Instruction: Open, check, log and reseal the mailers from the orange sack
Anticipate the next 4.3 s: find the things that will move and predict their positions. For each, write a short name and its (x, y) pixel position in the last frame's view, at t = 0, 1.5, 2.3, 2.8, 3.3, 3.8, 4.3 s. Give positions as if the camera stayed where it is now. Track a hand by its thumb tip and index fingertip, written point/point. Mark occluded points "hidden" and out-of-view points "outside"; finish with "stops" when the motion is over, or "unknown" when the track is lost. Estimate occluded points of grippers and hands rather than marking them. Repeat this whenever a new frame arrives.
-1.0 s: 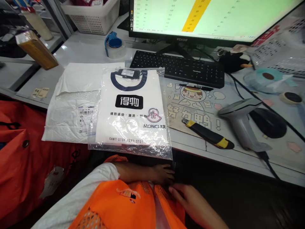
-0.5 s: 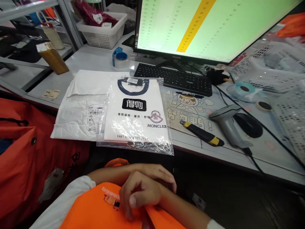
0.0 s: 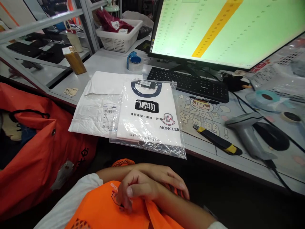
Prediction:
white Moncler T-shirt in clear plastic bag: (148, 114) (171, 133) hidden hidden (179, 157) (173, 158) (170, 151)
white padded mailer with shipping label: (97, 105) (114, 116) (113, 118) (121, 117) (116, 111) (115, 107) (120, 108)
left hand: (185, 191)/(185, 201) (123, 120)/(125, 111) (128, 118)/(126, 109) (124, 105)/(125, 98) (114, 102)/(112, 103) (110, 89)/(108, 90) (115, 95)/(113, 96)
right hand: (124, 195)/(124, 205) (211, 167)/(206, 158) unknown

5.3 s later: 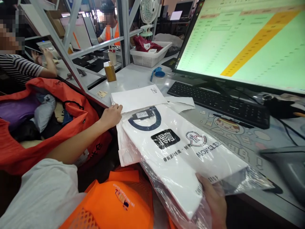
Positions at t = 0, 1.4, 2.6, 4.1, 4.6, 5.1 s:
white Moncler T-shirt in clear plastic bag: (177, 151) (144, 115) (142, 104) (143, 104) (137, 107) (139, 104)
white padded mailer with shipping label: (136, 108) (126, 107) (126, 107) (141, 120) stops
left hand: (119, 114)/(121, 110) (139, 131)/(137, 118) (137, 113)/(144, 107) (120, 103)/(129, 100) (113, 111)/(125, 106) (140, 114)/(148, 103)
right hand: (190, 172)/(194, 168) (153, 122)/(152, 120) (144, 121)/(142, 113) (142, 122)/(137, 115) (153, 110)/(147, 117) (144, 110)/(144, 118)

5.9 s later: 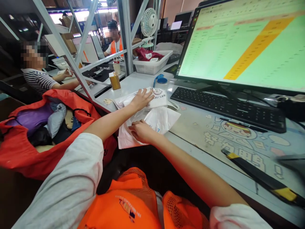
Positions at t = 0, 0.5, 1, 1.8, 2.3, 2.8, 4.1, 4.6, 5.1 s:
white Moncler T-shirt in clear plastic bag: (144, 101) (148, 104) (148, 105) (143, 106) (136, 114) hidden (162, 118) stops
white padded mailer with shipping label: (145, 120) (146, 122) (144, 123) (146, 126) (145, 128) (149, 134) (147, 124) (173, 139) (171, 141)
left hand: (147, 104)/(155, 96) (145, 114)/(153, 109) (157, 116)/(167, 113) (152, 112)/(157, 108) (154, 121)/(160, 111) unknown
right hand: (133, 131)/(131, 133) (142, 123)/(142, 123) (152, 123)/(155, 124) (153, 118)/(154, 118) (148, 113)/(148, 115) (152, 120)/(152, 111) (199, 99)/(200, 105) (244, 111)/(245, 107) (224, 94)/(203, 98)

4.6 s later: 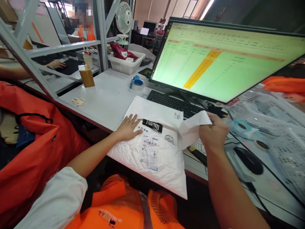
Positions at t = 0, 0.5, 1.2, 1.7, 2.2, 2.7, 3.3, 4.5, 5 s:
white padded mailer with shipping label: (152, 141) (152, 146) (154, 147) (155, 139) (153, 136) (151, 134) stops
left hand: (143, 131)/(141, 119) (130, 132)/(129, 129) (134, 137)/(130, 138) (134, 117)/(132, 115) (134, 117)/(135, 111) (133, 117)/(134, 113) (139, 120)/(140, 114) (138, 120)/(139, 114) (140, 120)/(141, 114)
right hand: (203, 117)/(202, 113) (192, 103)/(177, 105) (157, 118)/(153, 122) (150, 108)/(148, 101) (153, 127)/(156, 116) (155, 134)/(160, 122) (155, 136)/(158, 124) (224, 164)/(236, 127) (131, 80)/(136, 81)

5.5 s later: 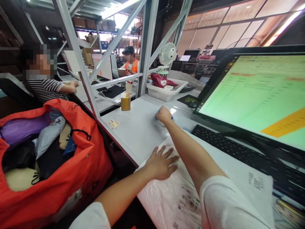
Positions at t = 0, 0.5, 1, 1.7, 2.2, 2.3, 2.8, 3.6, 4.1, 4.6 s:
blue tape dispenser with clear tape roll: (165, 115) outside hidden hidden hidden hidden hidden outside outside outside
left hand: (179, 167)/(179, 157) (196, 180)/(194, 165) unknown

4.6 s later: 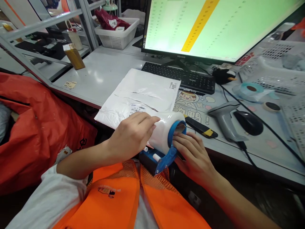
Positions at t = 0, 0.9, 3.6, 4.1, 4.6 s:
blue tape dispenser with clear tape roll: (164, 140) (175, 139) (221, 152) (227, 158) (216, 111)
left hand: (153, 125)/(160, 122) (159, 128)/(158, 125) unknown
right hand: (173, 151)/(168, 142) (176, 159)/(178, 147) (204, 164)/(213, 163) (219, 168)/(218, 170) (198, 124)/(217, 125)

